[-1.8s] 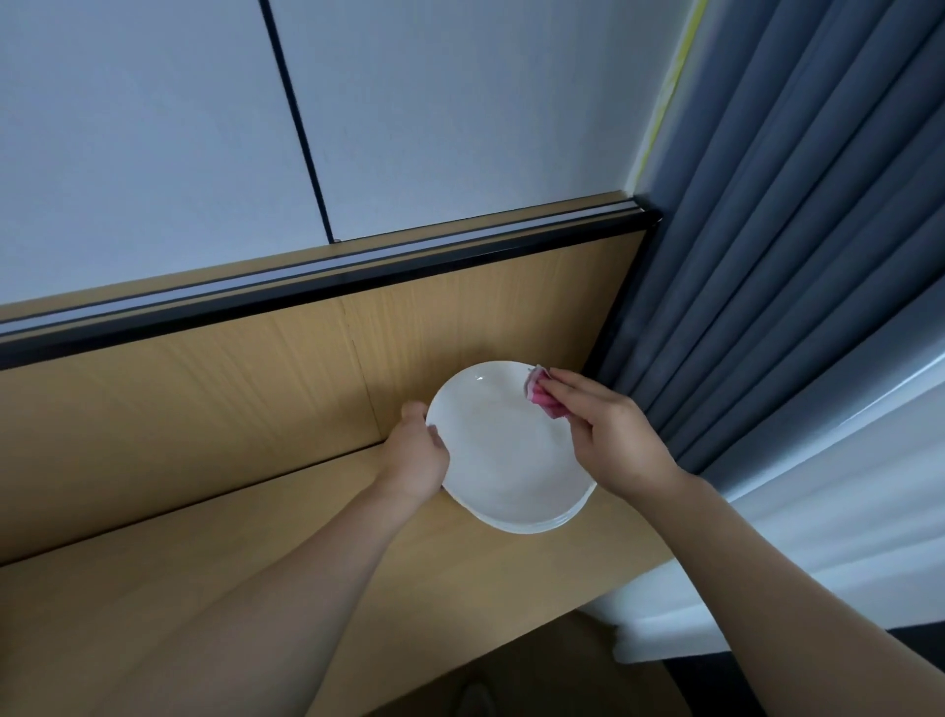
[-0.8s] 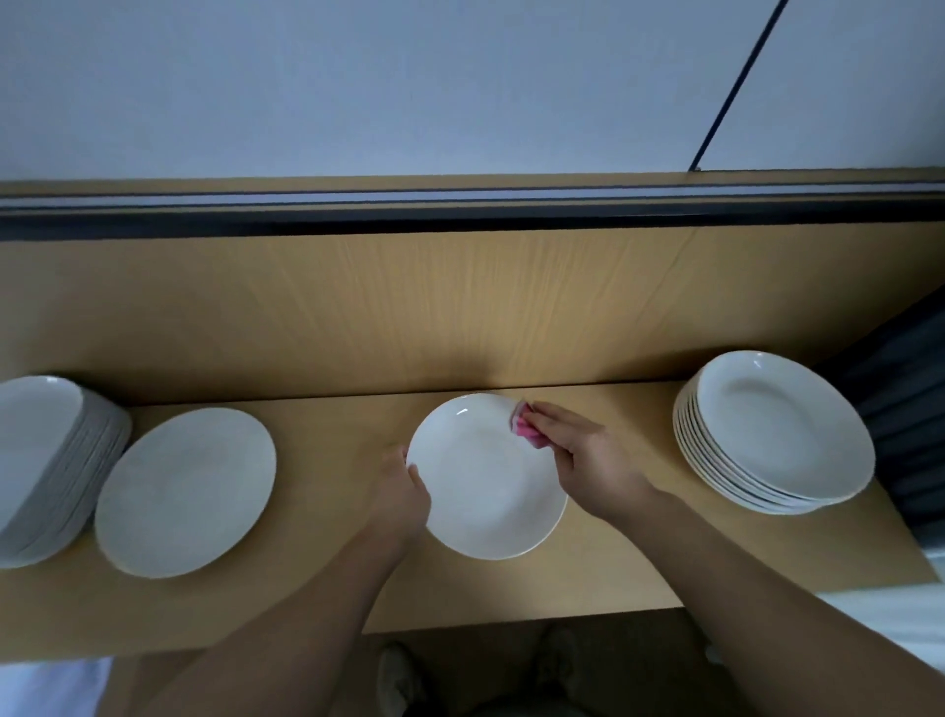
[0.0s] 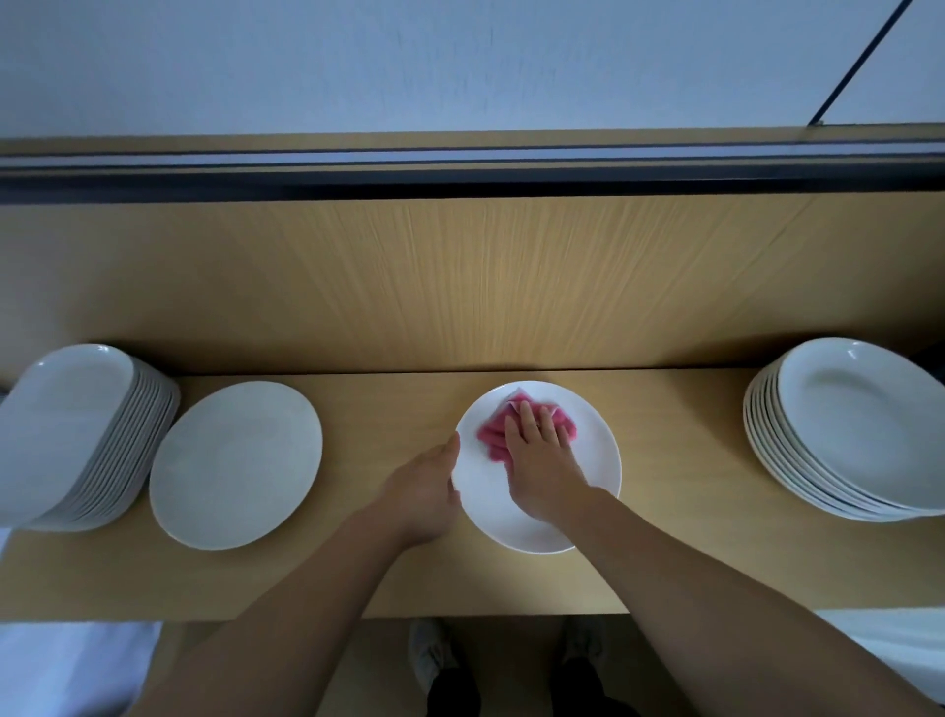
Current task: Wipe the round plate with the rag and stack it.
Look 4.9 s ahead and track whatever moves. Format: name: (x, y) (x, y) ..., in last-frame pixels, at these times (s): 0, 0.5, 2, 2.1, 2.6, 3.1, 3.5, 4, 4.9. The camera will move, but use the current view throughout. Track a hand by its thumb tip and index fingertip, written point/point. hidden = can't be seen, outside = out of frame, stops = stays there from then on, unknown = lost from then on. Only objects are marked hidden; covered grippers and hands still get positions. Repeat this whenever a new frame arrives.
pink rag: (524, 424) (498, 488) (566, 441) (575, 454) (560, 536) (636, 487) (663, 457) (672, 427) (640, 376)
round white plate: (536, 467) (537, 466) (531, 466) (529, 466) (533, 466) (534, 468) (531, 464) (538, 450) (560, 463)
left hand: (467, 481)/(470, 428) (489, 511)/(461, 426) (494, 523)/(482, 464) (493, 522)/(480, 464) (491, 522)/(480, 468) (571, 524)/(546, 493) (570, 516)/(575, 472) (568, 493)/(574, 463) (556, 424)/(542, 430)
right hand: (513, 457)/(512, 408) (509, 529)/(470, 502) (569, 471)/(542, 432) (573, 486)/(551, 446) (553, 552)/(542, 549) (662, 494)/(617, 482) (684, 466)/(648, 457) (704, 439)/(656, 427) (663, 384)/(621, 366)

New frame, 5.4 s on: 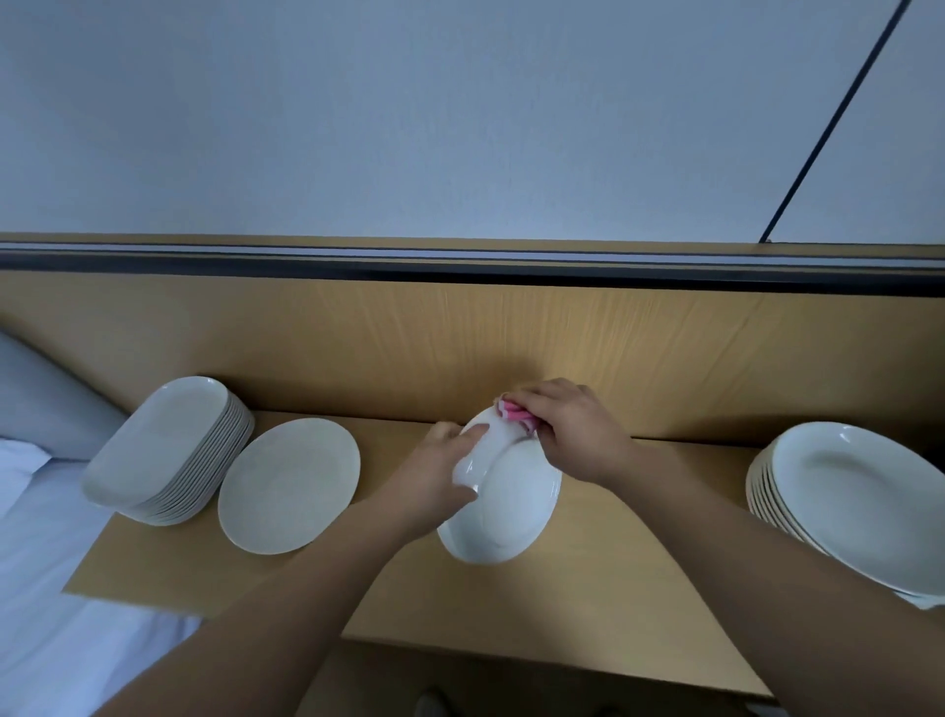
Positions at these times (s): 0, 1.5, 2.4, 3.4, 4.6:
pink rag: (515, 412) (499, 466) (535, 508) (523, 526) (585, 491)
round white plate: (502, 485) (491, 527) (504, 527) (510, 524) (515, 495)
left hand: (479, 484)/(488, 418) (446, 516)/(440, 457) (444, 527)/(450, 477) (459, 525)/(455, 480) (505, 494)/(489, 474)
right hand: (539, 417)/(505, 399) (503, 458)/(493, 441) (541, 506)/(539, 478) (529, 547)/(521, 520) (604, 490)/(575, 478)

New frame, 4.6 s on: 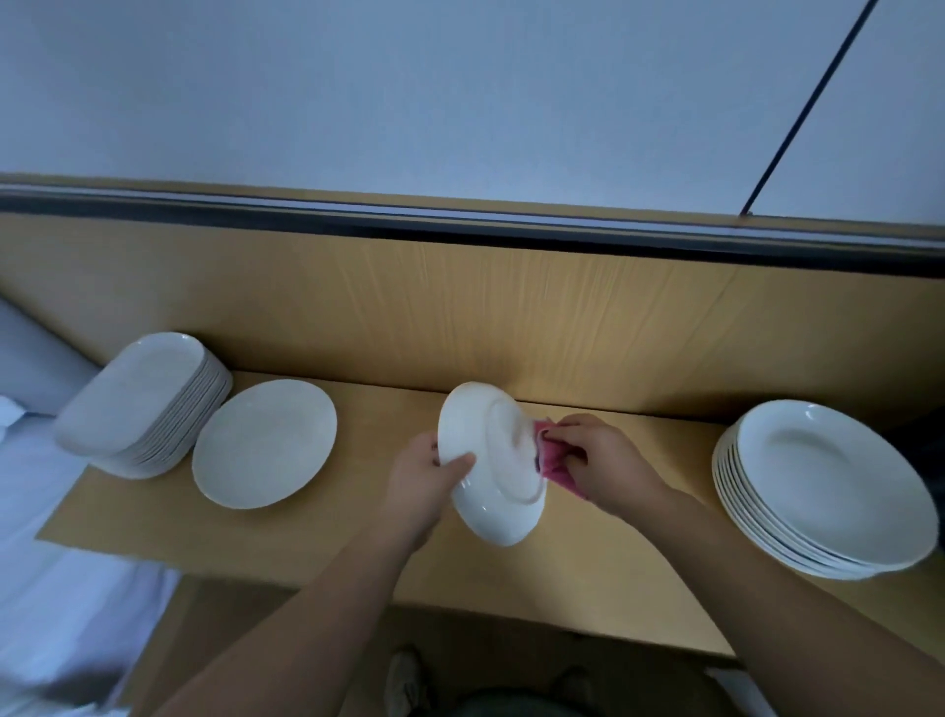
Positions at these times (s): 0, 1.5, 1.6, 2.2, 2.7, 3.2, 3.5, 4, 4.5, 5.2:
pink rag: (555, 455) (394, 429) (390, 432) (400, 438) (546, 430) (850, 494) (915, 504) (928, 498) (944, 498) (732, 450)
round white plate: (492, 463) (275, 441) (278, 443) (284, 439) (271, 440) stops
round white plate: (836, 482) (836, 482) (836, 482) (836, 482) (836, 482) (836, 482) (824, 477) (819, 476) (829, 472) (631, 460)
left hand: (476, 454)/(462, 436) (249, 479)/(277, 448) (251, 482)/(279, 451) (273, 488)/(297, 474) (441, 415)/(446, 401) (724, 431)/(716, 411) (766, 443)/(740, 417) (732, 444)/(724, 422) (744, 421)/(741, 406) (549, 419)/(548, 413)
right hand: (574, 455)/(546, 443) (415, 426)/(381, 411) (411, 427)/(378, 412) (419, 438)/(389, 422) (567, 442)/(540, 413) (874, 512)/(844, 469) outside/(910, 486) outside/(920, 477) outside/(937, 474) (756, 466)/(728, 428)

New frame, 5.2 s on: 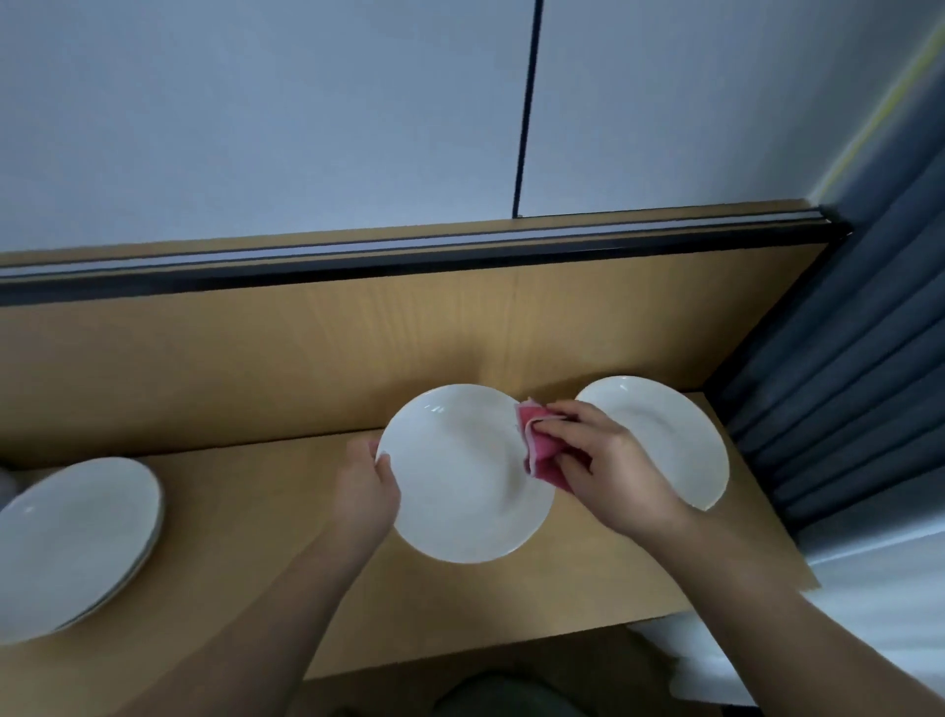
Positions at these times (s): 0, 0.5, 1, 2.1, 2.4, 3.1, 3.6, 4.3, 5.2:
pink rag: (542, 444) (386, 487) (329, 494) (279, 544) (283, 557) (296, 487) (360, 505) (345, 604) (450, 503)
round white plate: (465, 473) (337, 529) (329, 532) (332, 530) (336, 527) (328, 532) stops
left hand: (381, 450)/(383, 443) (258, 522)/(253, 514) (253, 532)/(248, 522) (255, 534)/(266, 506) (257, 551)/(281, 504) (251, 593)/(286, 556) (268, 586)/(288, 562) (260, 593)/(280, 573) (372, 575)/(379, 530)
right hand: (564, 454)/(534, 423) (405, 493)/(377, 471) (341, 498)/(318, 482) (264, 575)/(261, 539) (260, 615)/(271, 563) (310, 503)/(292, 507) (346, 545)/(350, 504) (352, 595)/(344, 614) (452, 510)/(438, 502)

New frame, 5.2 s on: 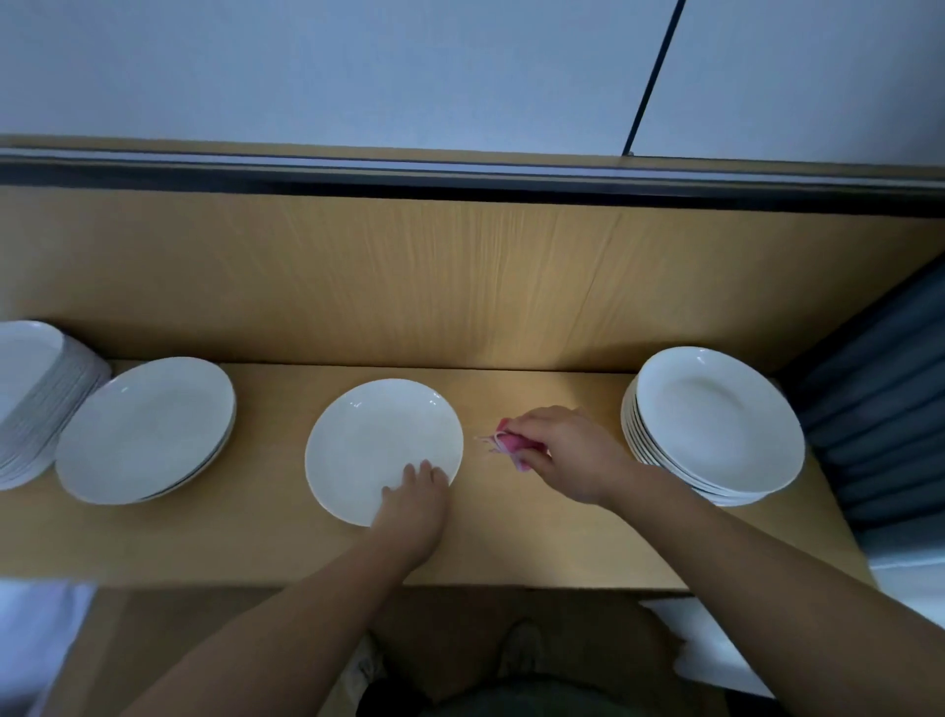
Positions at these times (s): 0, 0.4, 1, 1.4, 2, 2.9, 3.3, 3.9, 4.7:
pink rag: (514, 442) (518, 381) (523, 341) (445, 336) (351, 366) (403, 381) (383, 376) (421, 395) (449, 433)
round white plate: (384, 451) (388, 420) (461, 411) (387, 406) (356, 424) (359, 429) (363, 433) (365, 440) (372, 428)
left hand: (425, 500)/(433, 461) (405, 429)/(413, 409) (451, 381)/(439, 381) (372, 400)/(372, 347) (332, 439)/(325, 382) (335, 449)/(325, 386) (347, 452)/(332, 392) (333, 451)/(322, 408) (349, 445)/(338, 409)
right hand: (515, 449)/(502, 439) (522, 387)/(508, 378) (526, 340)/(523, 354) (445, 337)/(439, 344) (356, 348)/(361, 334) (409, 387)/(388, 362) (397, 384)/(367, 364) (426, 404)/(403, 385) (442, 431)/(441, 412)

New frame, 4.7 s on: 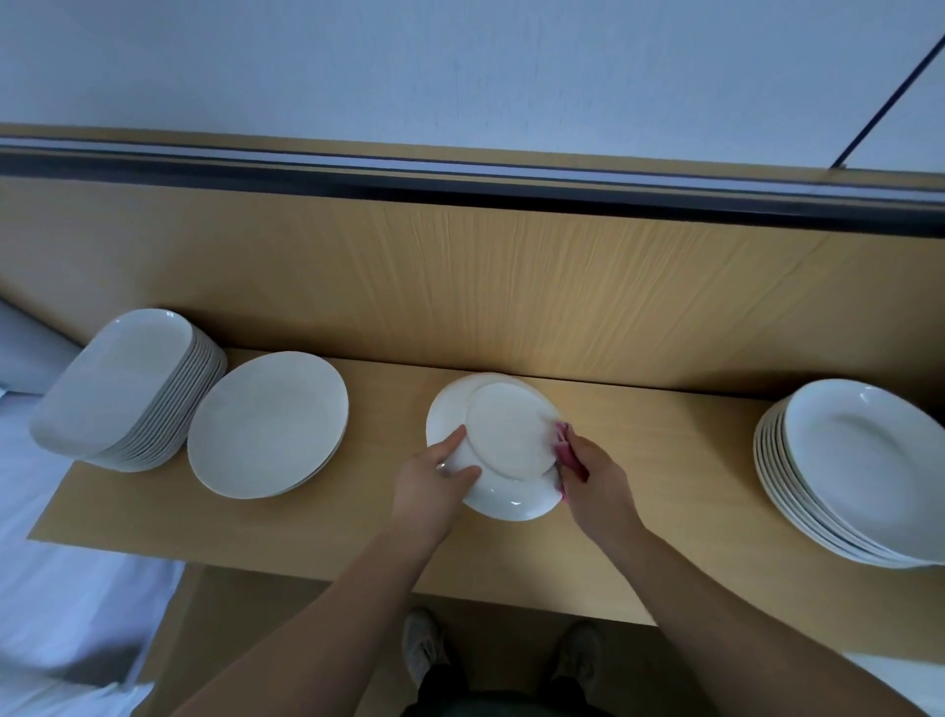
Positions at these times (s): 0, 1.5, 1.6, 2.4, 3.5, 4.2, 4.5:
pink rag: (567, 454) (525, 454) (535, 435) (565, 385) (382, 405) (396, 424) (515, 410)
round white plate: (496, 446) (503, 441) (508, 439) (496, 416) (246, 444) (241, 429) (242, 432)
left hand: (475, 464)/(459, 422) (493, 463)/(464, 422) (496, 456)/(468, 428) (488, 447)/(470, 411) (256, 482)/(286, 449) (284, 476)/(289, 476) (394, 419)/(405, 383)
right hand: (561, 452)/(557, 429) (565, 482)/(529, 445) (573, 460)/(539, 425) (606, 400)/(574, 369) (429, 417)/(387, 394) (436, 439)/(396, 413) (553, 425)/(518, 400)

